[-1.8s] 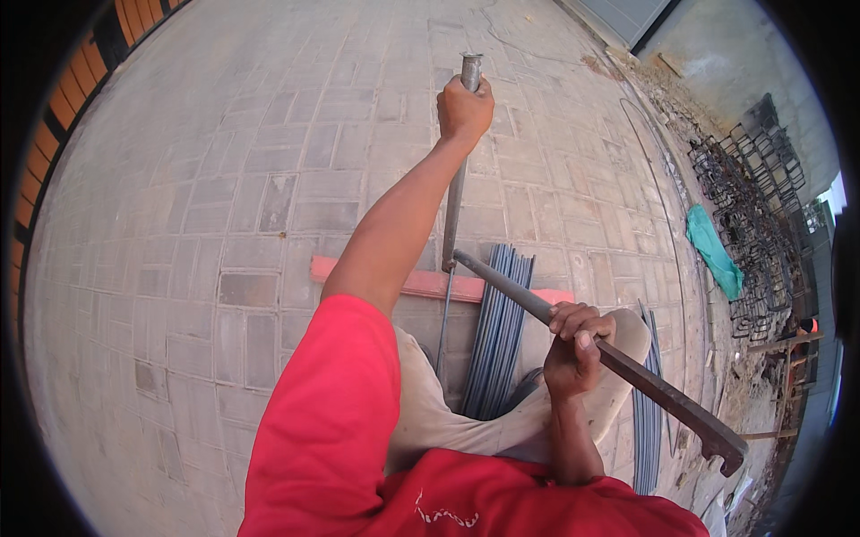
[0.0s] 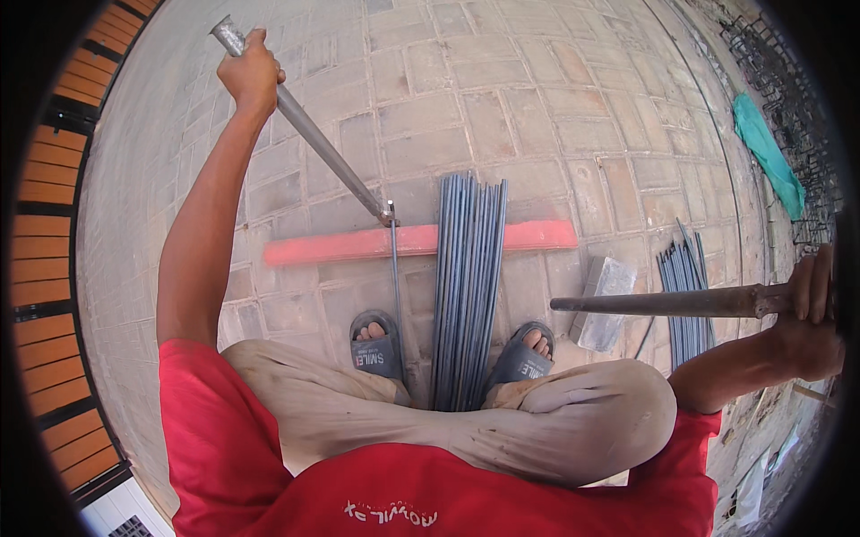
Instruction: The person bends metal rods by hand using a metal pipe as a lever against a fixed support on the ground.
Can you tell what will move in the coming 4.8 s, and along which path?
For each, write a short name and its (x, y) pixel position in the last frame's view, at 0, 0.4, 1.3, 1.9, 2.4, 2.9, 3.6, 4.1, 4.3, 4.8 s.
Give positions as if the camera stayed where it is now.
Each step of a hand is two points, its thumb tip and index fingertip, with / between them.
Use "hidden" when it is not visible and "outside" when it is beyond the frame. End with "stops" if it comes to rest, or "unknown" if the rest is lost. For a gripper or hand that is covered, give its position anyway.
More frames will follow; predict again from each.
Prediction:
steel pipe lever with flared end: (309, 132) (322, 121) (337, 118) (318, 118) (309, 122) (322, 101) (329, 109) (324, 113) (300, 133) (272, 182)
dark bending bar with notched head: (739, 302) (719, 139) (360, 268) (388, 341) (418, 386) (429, 416) (487, 373) (706, 235) (681, 253) (621, 256)
thin steel rod with hooked end: (396, 295) (367, 320) (321, 329) (326, 319) (345, 315) (372, 319) (361, 330) (403, 322) (418, 307) (414, 315)
left hand: (262, 31)/(262, 49) (287, 11)/(292, 34) (311, 0)/(314, 16) (286, 3)/(289, 18) outside/(287, 16) outside/(294, 14) outside/(301, 7) (312, 1)/(305, 32) (259, 40)/(251, 65) (193, 115)/(190, 145)

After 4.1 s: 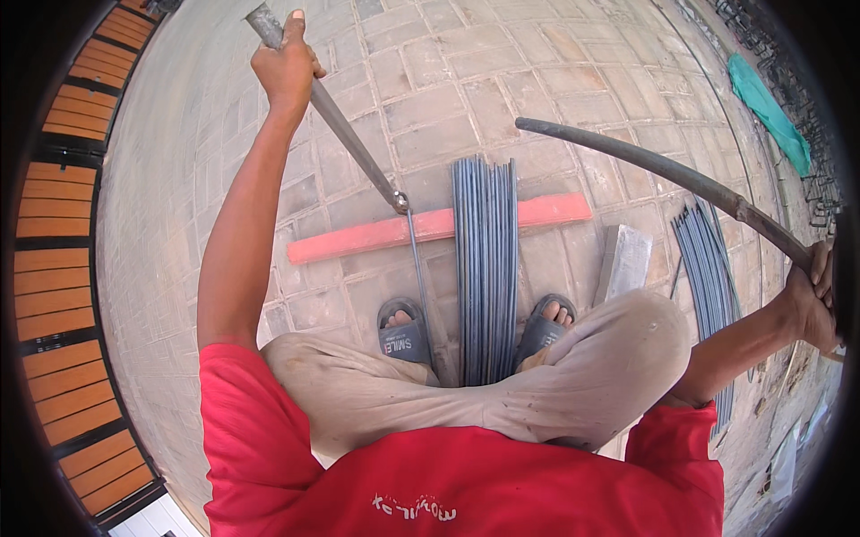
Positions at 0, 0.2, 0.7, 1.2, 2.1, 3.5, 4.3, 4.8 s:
steel pipe lever with flared end: (331, 113) (310, 134) (289, 181) (346, 78) (414, 49) (407, 57) (392, 81) (355, 111)
dark bending bar with notched head: (705, 188) (686, 212) (631, 226) (644, 201) (636, 203) stops
thin steel rod with hooked end: (422, 295) (436, 283) (434, 294) (446, 258) (424, 314) hidden (589, 266) (589, 266)
left hand: (306, 15)/(303, 42) (261, 54)/(258, 77) (209, 127)/(208, 154) (321, 2)/(298, 38) outside outside (407, 30)/(392, 48) (358, 62)/(342, 95)

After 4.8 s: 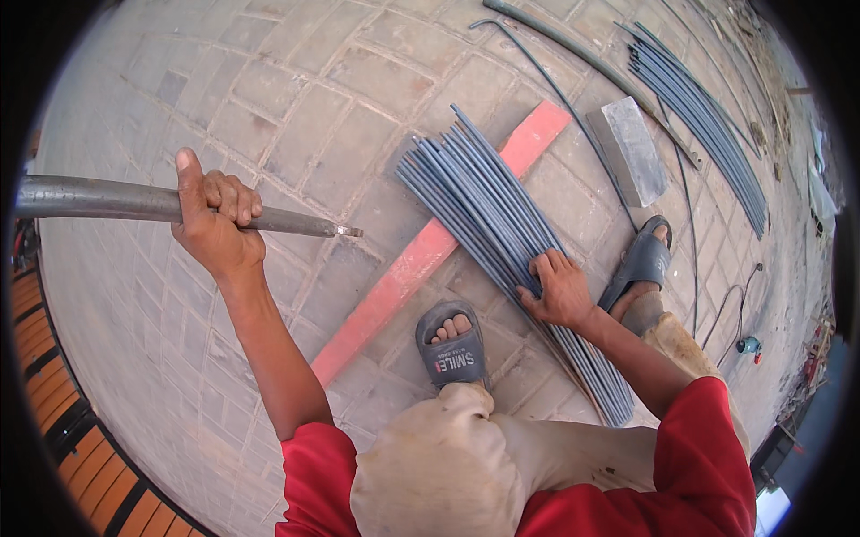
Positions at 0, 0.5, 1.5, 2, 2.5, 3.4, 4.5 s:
steel pipe lever with flared end: (235, 215) (289, 282) (286, 263) (294, 230) (284, 219) (321, 149) (261, 230)
thin steel rod: hidden hidden (484, 304) (486, 314) (488, 317) (488, 318) (522, 314)
left hand: (182, 153)/(201, 211) (218, 242)/(258, 277) (263, 214)/(288, 252) (245, 174)/(271, 217) (89, 165)/(129, 197) outside/(258, 12) (116, 154)/(136, 161)
right hand: (525, 291)/(538, 269) (518, 303)/(529, 286) (474, 304)/(482, 300) (476, 313)/(483, 312) (479, 320)/(486, 312) (484, 309)/(480, 299) (587, 171)/(587, 168)

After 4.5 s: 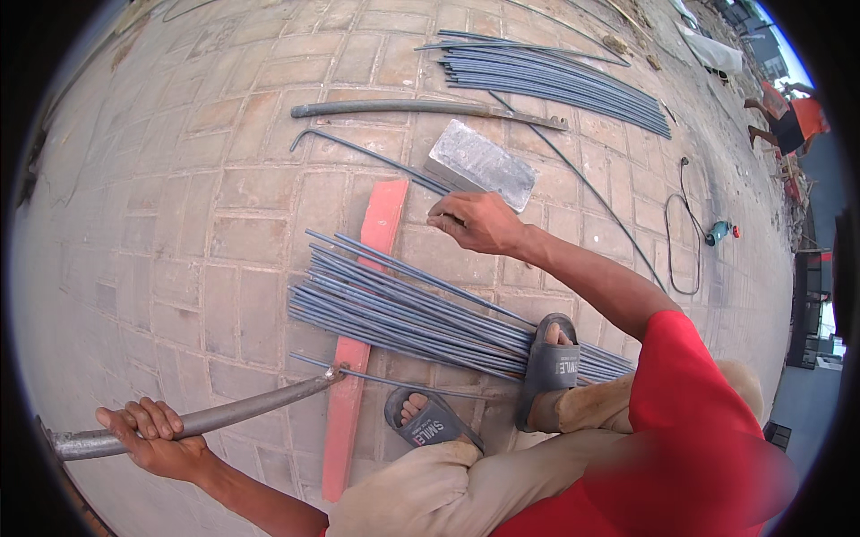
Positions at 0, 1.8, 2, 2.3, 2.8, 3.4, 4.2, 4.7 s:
steel pipe lever with flared end: (215, 418) (177, 435) (179, 440) (175, 445) (160, 431) (158, 434) (151, 437) (167, 429)
dark bending bar with notched head: (433, 106) hidden (136, 237) (155, 241) (173, 227) (178, 246) (179, 287) (176, 260)
thin steel rod: (430, 389) (313, 484) (294, 484) (255, 489) (220, 464) (337, 407) (330, 411) (367, 407)
left hand: (108, 407)/(121, 406) (104, 385)/(138, 408) (107, 394)/(143, 418) (112, 397)/(147, 424) (109, 391)/(137, 403) (111, 395)/(137, 410) (111, 406)/(141, 425) (112, 385)/(142, 406)

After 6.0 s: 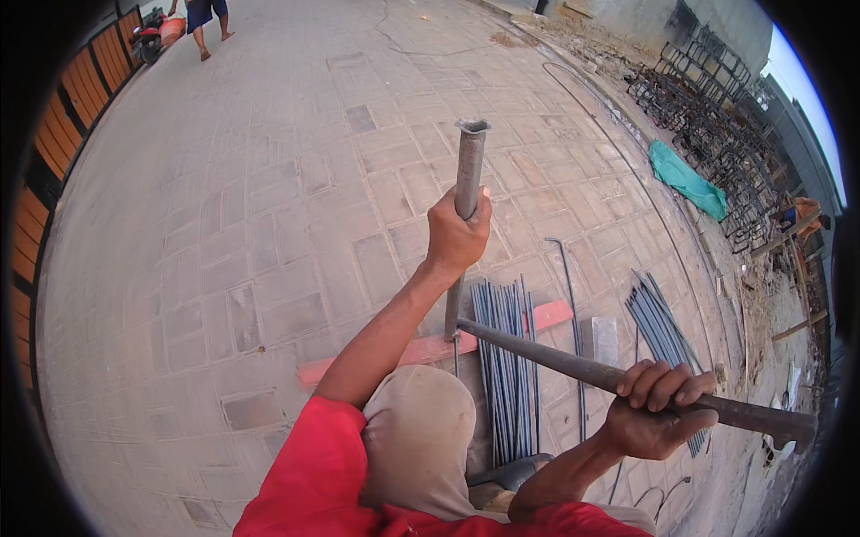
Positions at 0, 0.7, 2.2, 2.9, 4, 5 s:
steel pipe lever with flared end: (460, 248) (438, 262) (357, 283) (518, 268) (397, 320) (416, 298)
dark bending bar with notched head: (621, 381) (568, 421) (682, 389) (650, 398) (572, 429) (572, 429)
thin steel rod: (457, 369) (461, 383) (459, 403) (497, 383) (497, 383) (469, 302)
left hand: (488, 193)/(477, 209) (455, 195)/(444, 226) (311, 216)/(307, 242) (549, 245)/(523, 246) (371, 267)/(353, 292) (418, 243)/(396, 267)
right hand: (714, 423)/(681, 397) (655, 517)/(655, 468) (760, 328)/(731, 358) (650, 353)/(651, 381) (522, 407)/(528, 406) (474, 301)/(477, 306)

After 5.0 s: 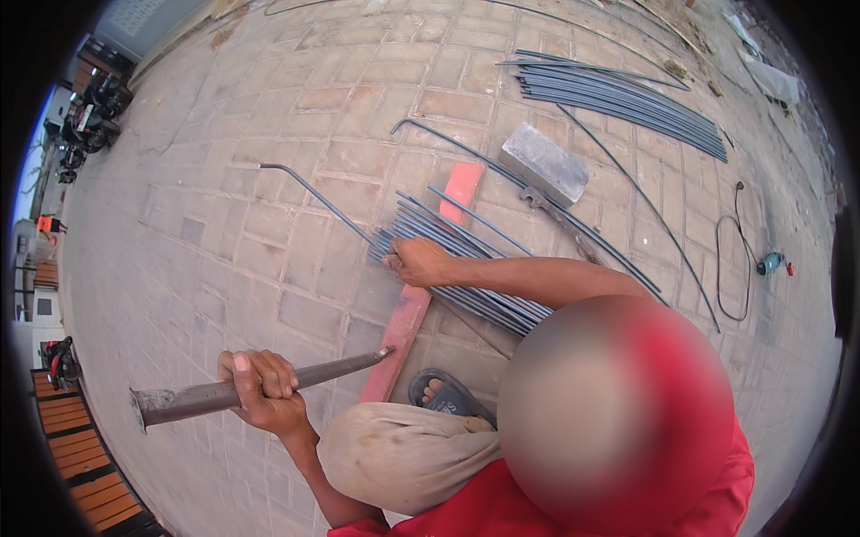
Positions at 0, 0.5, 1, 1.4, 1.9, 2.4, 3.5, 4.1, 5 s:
steel pipe lever with flared end: (285, 381) (276, 386) (285, 381) (310, 372) (281, 385) hidden (293, 351) (290, 338) hidden
dark bending bar with notched head: (589, 251) (589, 251) (589, 251) (589, 251) (588, 246) (614, 278) (615, 289) (627, 279) (640, 300)
thin steel rod: (390, 258) (472, 112) (679, 70) (530, 168) (546, 221) stops
left hand: (231, 355)/(247, 382) (231, 360)/(247, 388) (231, 345)/(248, 376) (259, 338)/(268, 375) (230, 352)/(246, 383) (207, 343)/(232, 366) (214, 307)/(230, 343) (141, 308)/(179, 352) (322, 241)/(316, 217)
right hand: (385, 259)/(396, 255) outside/(409, 17) unknown

